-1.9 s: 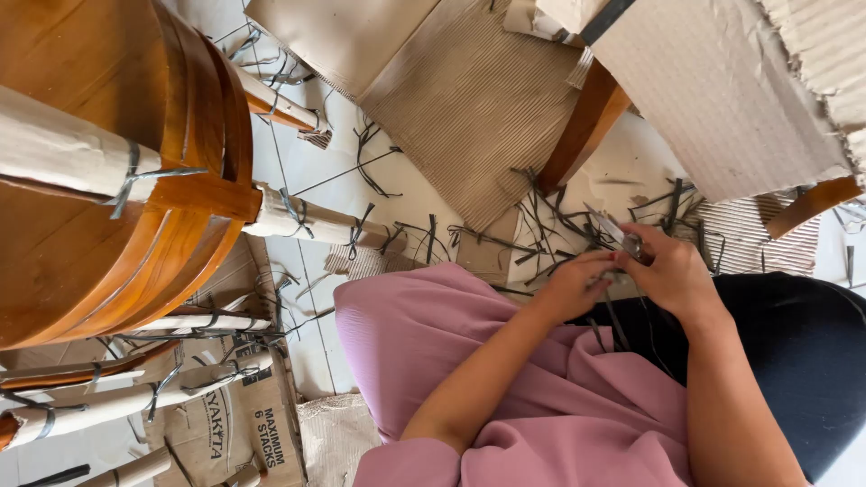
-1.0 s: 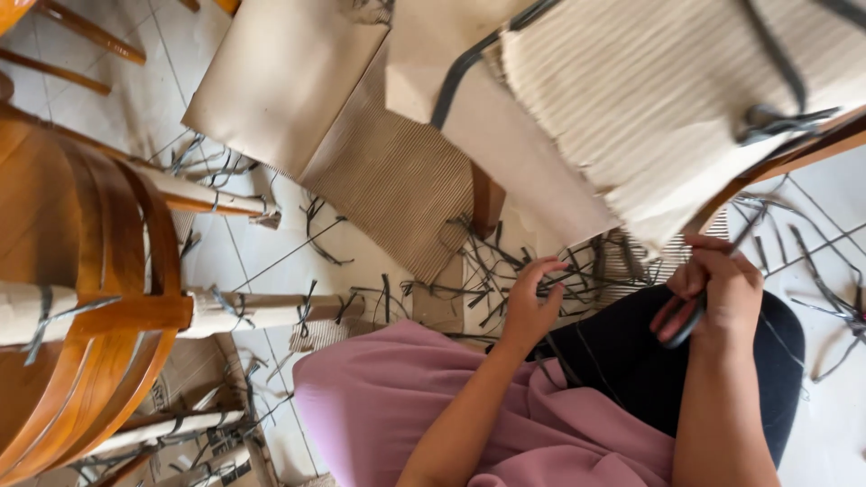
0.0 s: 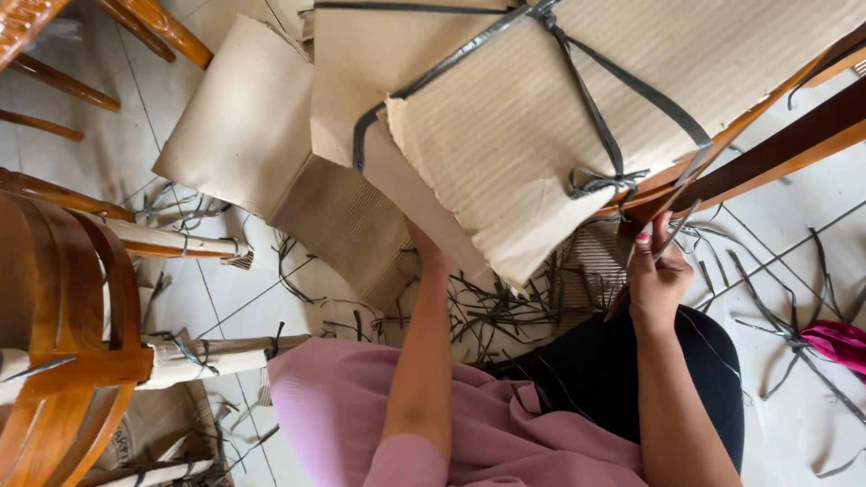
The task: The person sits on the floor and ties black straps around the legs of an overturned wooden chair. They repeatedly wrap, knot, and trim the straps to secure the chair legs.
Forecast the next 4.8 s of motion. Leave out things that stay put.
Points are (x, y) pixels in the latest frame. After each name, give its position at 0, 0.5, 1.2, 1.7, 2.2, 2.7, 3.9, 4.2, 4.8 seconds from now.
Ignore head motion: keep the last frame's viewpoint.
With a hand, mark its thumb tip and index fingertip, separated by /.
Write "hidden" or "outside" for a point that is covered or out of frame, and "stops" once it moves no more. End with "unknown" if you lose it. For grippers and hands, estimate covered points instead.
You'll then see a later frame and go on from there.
wooden chair covered with cardboard: (541, 122) (486, 113) (460, 117) (461, 123) (432, 143) stops
scissors with red and black handles: (655, 257) (572, 249) (576, 253) (607, 265) (602, 271) (576, 298) hidden hidden hidden
long corrugated cardboard strip: hidden hidden hidden hidden (504, 238) (487, 218) (512, 271) (589, 281) (581, 212)
left hand: (467, 229)/(461, 213) (428, 246)/(414, 226) (424, 244)/(390, 217) (508, 220)/(502, 230) (452, 240)/(447, 237) (467, 275)/(461, 260) (475, 281)/(473, 272) (494, 282)/(500, 278) (526, 226)/(536, 225)
right hand: (641, 235)/(655, 217) (554, 239)/(564, 211) (563, 241)/(569, 219) (593, 236)/(591, 221) (596, 236)/(593, 222) (606, 265)/(624, 257) (560, 326)/(541, 267) (592, 315)/(594, 261) (560, 235)/(602, 192)

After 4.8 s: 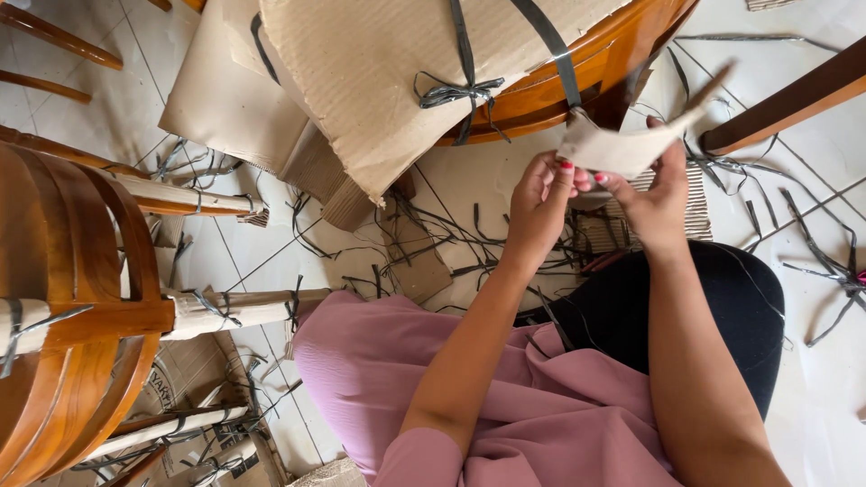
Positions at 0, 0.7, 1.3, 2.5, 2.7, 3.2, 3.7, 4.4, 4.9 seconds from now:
long corrugated cardboard strip: (629, 146) (596, 142) (547, 171) (553, 179) stops
black plastic strap: hidden hidden hidden (469, 228) (455, 234) (493, 215) (552, 225) (614, 196) (562, 173)
left hand: (567, 164)/(577, 163) (606, 163)/(566, 132) (544, 205)/(512, 159) (501, 328)/(498, 322) (519, 325)/(507, 328) (524, 361)/(528, 346) (539, 292)/(538, 257) (530, 207)/(540, 204) (527, 184)/(525, 182)
right hand: (603, 175)/(655, 121) (570, 165)/(610, 126) (512, 199)/(564, 146) (471, 259)/(472, 258) (465, 250)/(467, 251) (498, 231)/(495, 237) (594, 227)/(589, 227) (704, 195)/(702, 197) (589, 143)/(589, 135)

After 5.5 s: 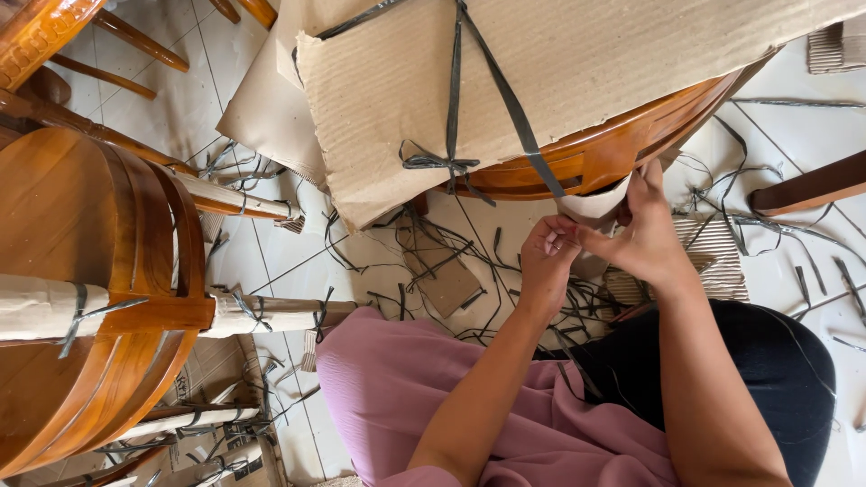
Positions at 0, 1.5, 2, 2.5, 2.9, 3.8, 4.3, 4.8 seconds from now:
black plastic strap: (575, 227) (588, 241) (626, 255) (626, 219) (604, 236) (589, 229) (581, 234) (578, 228)
left hand: (583, 228)/(574, 228) (600, 273)/(626, 275) (559, 240)/(590, 225) (608, 222)/(613, 215) (608, 233)/(618, 228) (596, 245)/(580, 228) (544, 234)/(557, 235) (544, 205)/(550, 212)
right hand: (572, 218)/(603, 176) (574, 224)/(638, 179) (598, 239)/(600, 241) (649, 253)/(641, 253) (608, 250)/(597, 252) (604, 227)/(594, 233) (599, 234)/(599, 235) (595, 243)/(589, 257)

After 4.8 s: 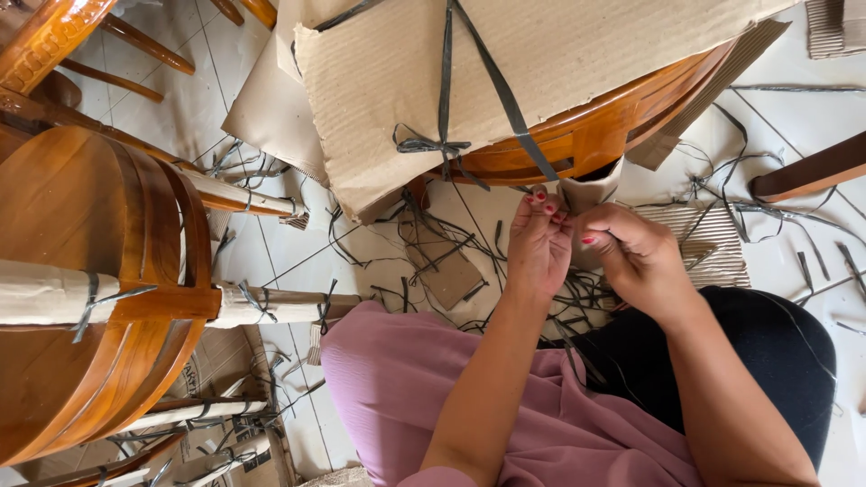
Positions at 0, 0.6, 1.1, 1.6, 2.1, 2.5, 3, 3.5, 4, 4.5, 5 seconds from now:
black plastic strap: (570, 215) (566, 204) (581, 207) (580, 199) (580, 201) (574, 202) (573, 204) (577, 208) (569, 211) (585, 206) (587, 205)
left hand: (538, 195)/(544, 201) (549, 205)/(546, 196) (570, 205)/(579, 210) (587, 212)/(590, 216) (576, 200)/(569, 196) (580, 213)/(555, 199) (568, 207)/(554, 208) (579, 218)/(545, 190) (563, 218)/(545, 210) (550, 207)/(536, 204) (504, 268)/(499, 256)
right hand: (584, 229)/(579, 242) (615, 199)/(607, 215) (611, 223)/(608, 226) (585, 213)/(583, 215) (600, 211)/(587, 215) (593, 200)/(587, 206) (594, 199)/(584, 206) (587, 209)/(583, 215) (582, 209)/(579, 214) (625, 213)/(631, 205) (550, 282)/(552, 273)

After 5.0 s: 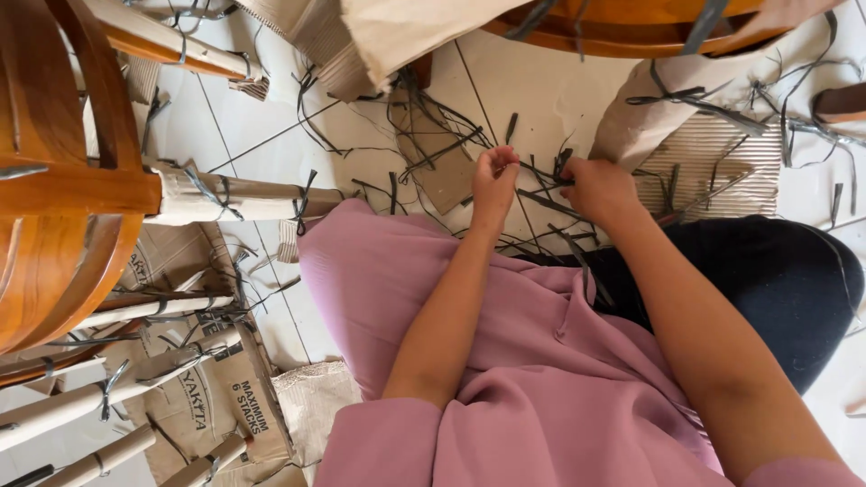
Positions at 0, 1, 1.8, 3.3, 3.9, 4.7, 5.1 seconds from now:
black plastic strap: (558, 173) (632, 173) (683, 92) (615, 161) (619, 165) (632, 154) (631, 145)
left hand: (515, 167)/(511, 152) (575, 175)/(585, 185) (586, 112)/(568, 71) (613, 150)/(628, 157) (633, 160)/(638, 160) (626, 151)/(634, 143) (628, 134)/(617, 139)
right hand: (566, 188)/(568, 178) (687, 175)/(682, 181) (696, 93)/(687, 101) (619, 171)/(609, 171) (617, 194)/(608, 190) (640, 155)/(635, 157) (639, 158)/(628, 151)

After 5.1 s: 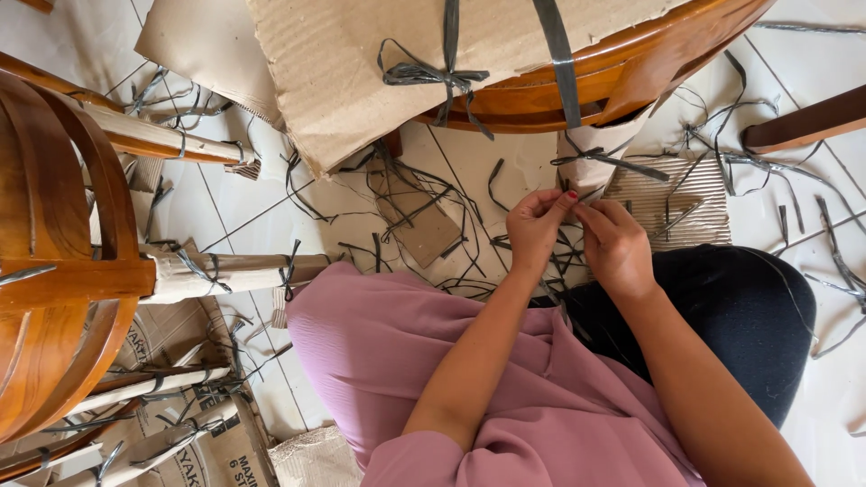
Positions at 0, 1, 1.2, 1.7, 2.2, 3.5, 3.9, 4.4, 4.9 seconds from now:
black plastic strap: (576, 200) (565, 205) (559, 197) (565, 205) (567, 210) (565, 200) (560, 199) (569, 201) (569, 201)
left hand: (574, 190)/(566, 195) (563, 192)/(560, 202) (560, 187)/(554, 188) (564, 201)/(561, 204) (567, 209)/(564, 206) (549, 187)/(558, 193) (552, 193)/(553, 193) (526, 177)/(555, 201) (571, 199)/(563, 197)

